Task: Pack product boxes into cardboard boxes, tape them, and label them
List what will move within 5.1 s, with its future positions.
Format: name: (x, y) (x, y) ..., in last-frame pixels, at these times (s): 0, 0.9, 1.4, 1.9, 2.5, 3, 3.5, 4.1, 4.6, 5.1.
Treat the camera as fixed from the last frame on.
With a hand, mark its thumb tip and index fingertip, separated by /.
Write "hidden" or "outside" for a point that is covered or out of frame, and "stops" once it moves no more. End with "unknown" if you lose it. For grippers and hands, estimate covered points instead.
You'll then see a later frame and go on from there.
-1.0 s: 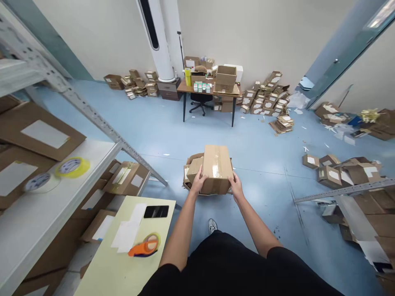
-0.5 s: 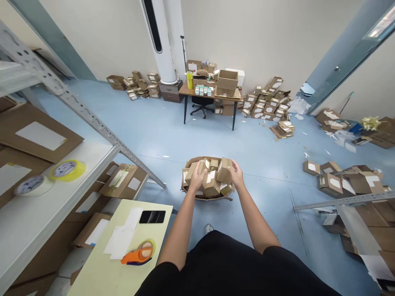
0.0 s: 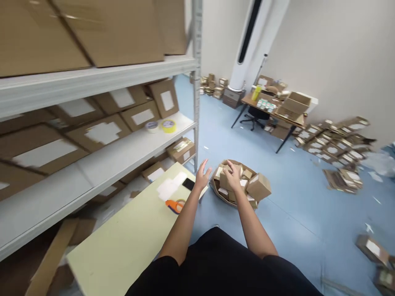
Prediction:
orange tape dispenser: (176, 206) (172, 210) (180, 207) (168, 208) (128, 220) (115, 200) (120, 169) (121, 160) (123, 157) (123, 157)
left hand: (210, 168)/(208, 159) (137, 216)/(135, 209) (154, 234)/(154, 230) (136, 231)/(138, 225) (101, 230)/(109, 223) (76, 208)/(93, 203) (84, 187)/(48, 178) (85, 213)/(69, 201) (111, 211)/(105, 200) (159, 205)/(157, 195)
right hand: (224, 168)/(226, 160) (167, 205)/(168, 197) (179, 219)/(179, 212) (169, 216)/(170, 208) (126, 236)/(129, 221) (116, 213)/(119, 199) (124, 177)/(124, 170) (128, 163)/(123, 158) (138, 181)/(133, 175) (185, 183)/(188, 174)

